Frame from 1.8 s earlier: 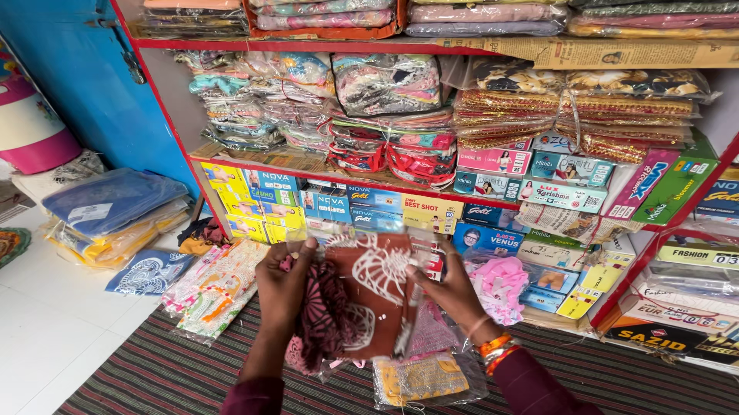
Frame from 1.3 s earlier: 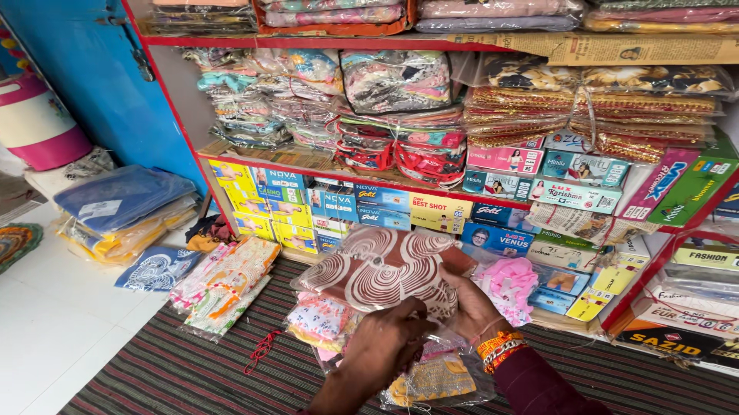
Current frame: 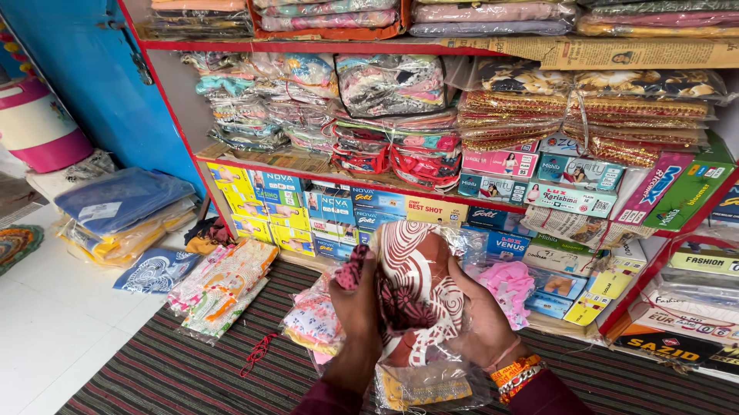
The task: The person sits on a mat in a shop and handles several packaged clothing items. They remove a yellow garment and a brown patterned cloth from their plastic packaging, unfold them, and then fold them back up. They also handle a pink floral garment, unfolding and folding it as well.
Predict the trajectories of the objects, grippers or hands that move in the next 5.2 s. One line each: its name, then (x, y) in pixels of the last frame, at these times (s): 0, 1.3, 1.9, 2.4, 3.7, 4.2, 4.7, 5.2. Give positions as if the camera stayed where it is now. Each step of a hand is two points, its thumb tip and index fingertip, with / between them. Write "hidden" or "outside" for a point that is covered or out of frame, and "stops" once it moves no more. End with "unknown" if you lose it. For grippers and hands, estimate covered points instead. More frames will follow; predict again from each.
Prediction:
brown swirl-patterned garment in plastic packet: (418, 294) (376, 306) (382, 309) (354, 337) (409, 360) (404, 326) (402, 317) (410, 302)
maroon patterned rag: (387, 294) (409, 290) (440, 303) (410, 296) (378, 300) (359, 284) (339, 285) (370, 265)
left hand: (365, 252)/(346, 265) (416, 249)/(390, 221) (436, 282)/(409, 246) (399, 258)/(388, 241) (401, 275)/(391, 265) (363, 244)/(359, 237) (333, 238)/(332, 226) (380, 253)/(362, 248)
right hand: (445, 273)/(416, 253) (447, 277)/(420, 270) (436, 269)/(407, 263) (417, 288)/(394, 278) (424, 289)/(413, 262) (455, 275)/(437, 269) (469, 282)/(441, 270) (450, 271)/(422, 262)

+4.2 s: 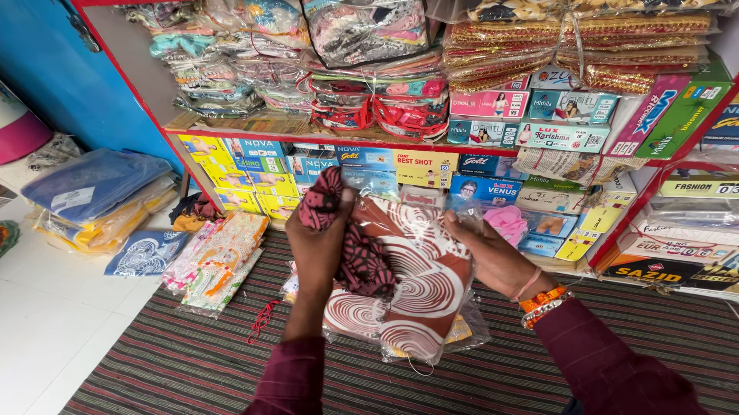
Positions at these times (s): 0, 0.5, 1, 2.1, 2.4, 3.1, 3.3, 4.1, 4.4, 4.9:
brown swirl-patterned garment in plastic packet: (402, 280) (399, 271) (406, 256) (389, 220) (405, 240) (367, 187) (367, 197) (375, 195) (379, 205) (404, 200)
maroon patterned rag: (350, 242) (319, 244) (348, 219) (445, 252) (346, 253) (408, 218) (459, 225) (326, 253) (334, 262) (453, 265)
left hand: (351, 199)/(345, 192) (316, 196)/(315, 183) (370, 207)/(350, 204) (440, 280)/(411, 232) (327, 197)/(327, 185) (391, 238)/(367, 209) (413, 249)/(388, 205) (275, 213)/(285, 202) (319, 228)/(316, 211) (405, 274)/(411, 238)
right hand: (451, 223)/(431, 219) (467, 228)/(436, 219) (446, 219)/(415, 213) (460, 191)/(424, 189) (471, 197)/(432, 194) (405, 197)/(374, 196) (408, 190)/(377, 190) (429, 185)/(399, 184) (431, 192)/(417, 186) (421, 192)/(400, 204)

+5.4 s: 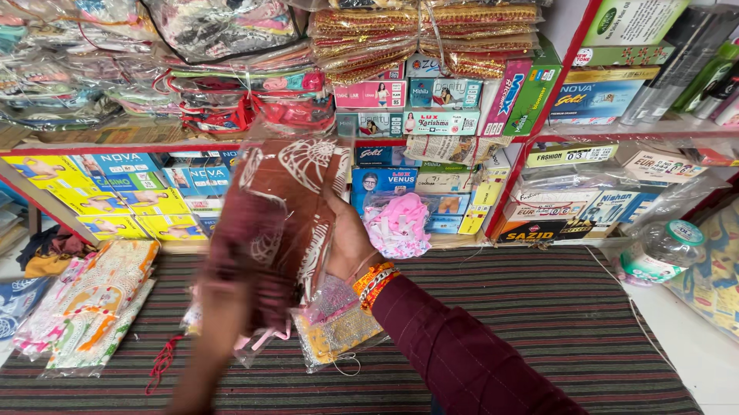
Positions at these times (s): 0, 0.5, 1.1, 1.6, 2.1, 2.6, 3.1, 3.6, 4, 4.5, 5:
brown swirl-patterned garment in plastic packet: (291, 213) (228, 229) (273, 250) (297, 223) (313, 210) (275, 199) (288, 262) (296, 260) (298, 276) (301, 268) (312, 264)
maroon patterned rag: (254, 259) (148, 241) (67, 306) (82, 330) (79, 345) outside stops
left hand: (260, 252)/(242, 213) (271, 247)/(224, 212) (143, 213)/(167, 194) (208, 223)/(210, 217) (219, 286)/(198, 244) (296, 230)/(260, 198) (226, 221)/(245, 229) (201, 211)/(219, 235) (201, 210)/(190, 206) (210, 220)/(216, 212) (259, 253)/(238, 241)
right hand: (327, 191)/(299, 194) (294, 223)/(264, 225) (330, 218)/(312, 211) (340, 203)/(334, 189) (369, 187)/(360, 176) (304, 255)/(303, 221) (343, 196)/(351, 172) (354, 190)/(345, 193) (353, 190)/(358, 154) (354, 189)/(360, 167) (372, 178)/(363, 166)

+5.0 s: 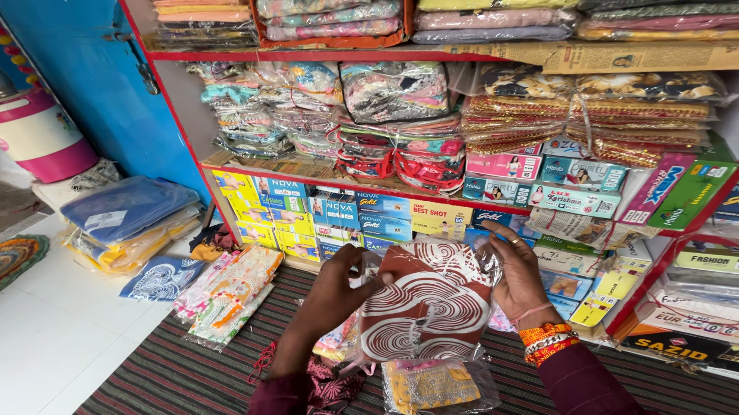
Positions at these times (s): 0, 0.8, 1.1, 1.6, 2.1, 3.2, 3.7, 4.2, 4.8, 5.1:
brown swirl-patterned garment in plastic packet: (425, 302) (529, 340) outside hidden hidden outside outside outside outside hidden
left hand: (389, 280)/(372, 266) (432, 213)/(411, 206) (570, 248)/(612, 155) (706, 146)/(681, 81) (677, 3)/(646, 33) outside outside outside (514, 120)/(488, 58) (454, 229)/(424, 181)
right hand: (492, 238)/(485, 226) (510, 248)/(510, 221) (591, 213)/(590, 182) outside outside outside outside outside (509, 132)/(510, 75) (459, 231)/(459, 185)

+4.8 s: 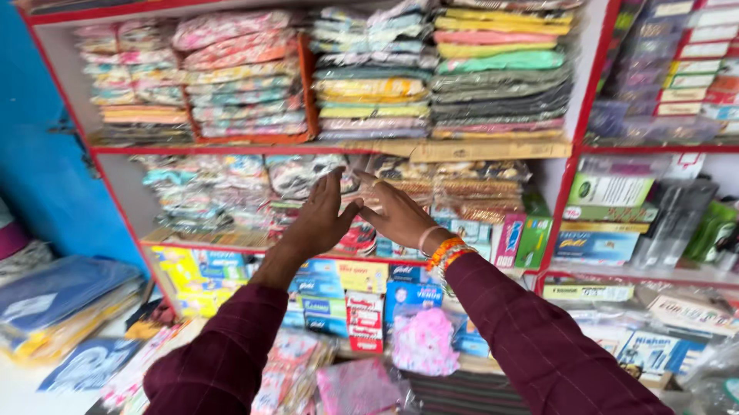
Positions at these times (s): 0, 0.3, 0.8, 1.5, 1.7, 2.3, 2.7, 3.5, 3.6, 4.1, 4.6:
pink floral dress: (424, 341) (424, 341) (424, 341) (424, 341) (424, 341) (333, 291) (317, 310) (319, 304) (312, 305) (269, 328) (247, 360)
plain pink pants: hidden hidden hidden hidden hidden hidden (278, 370) (258, 356) (252, 360) (207, 394) (162, 373)
clear plastic bag: (421, 337) (421, 337) (421, 337) (421, 337) (413, 327) (331, 287) (297, 329) (290, 326) (282, 328) (231, 373) (203, 400)
left hand: (361, 203)/(343, 167) (336, 276)/(315, 244) (316, 369)/(301, 358) (400, 323)/(407, 304) (400, 312)/(401, 311) (310, 264)/(313, 257) (208, 368)/(217, 350) (237, 366)/(244, 344) (241, 371)/(240, 339) (238, 356)/(252, 334) (198, 378)/(216, 360)
right hand: (356, 211)/(357, 176) (341, 277)/(344, 245) (366, 350)/(373, 327) (408, 368)/(415, 354) (393, 376)/(396, 362) (373, 316)/(333, 310) (352, 299)/(333, 293) (356, 298)/(333, 290) (351, 301)/(328, 294) (307, 313)/(294, 309) (307, 312)/(291, 318)

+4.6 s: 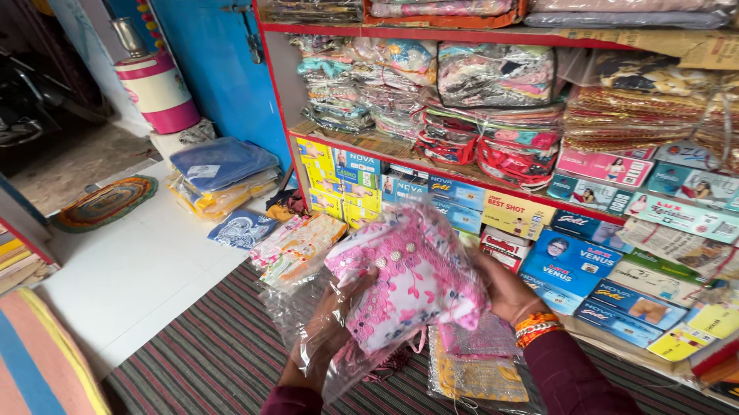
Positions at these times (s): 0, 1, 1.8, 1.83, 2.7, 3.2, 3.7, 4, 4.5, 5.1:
pink floral dress: (406, 277) (291, 276) (375, 247) (378, 245) (392, 239) (375, 239) (374, 245) (368, 254) (356, 298) (358, 306)
plain pink pants: (346, 271) hidden (335, 258) (336, 257) (281, 277) (234, 302) (223, 359) stops
clear plastic bag: (364, 305) (480, 282) (396, 305) stops
left hand: (352, 278)/(365, 264) (275, 264)/(266, 264) (333, 242)/(332, 235) (342, 248)/(333, 239) (260, 274)/(275, 266) (215, 294)/(230, 293) (252, 266)/(241, 259) (372, 293)/(363, 245) (332, 250)/(341, 233) (318, 252)/(325, 248)
right hand: (477, 241)/(447, 243) (528, 284)/(533, 296) (379, 257)/(379, 245) (384, 255)/(381, 245) (436, 218)/(419, 211) (405, 214)/(386, 208) (404, 222)/(386, 215) (376, 240)/(350, 247) (403, 272)/(417, 223) (420, 280)/(414, 260)

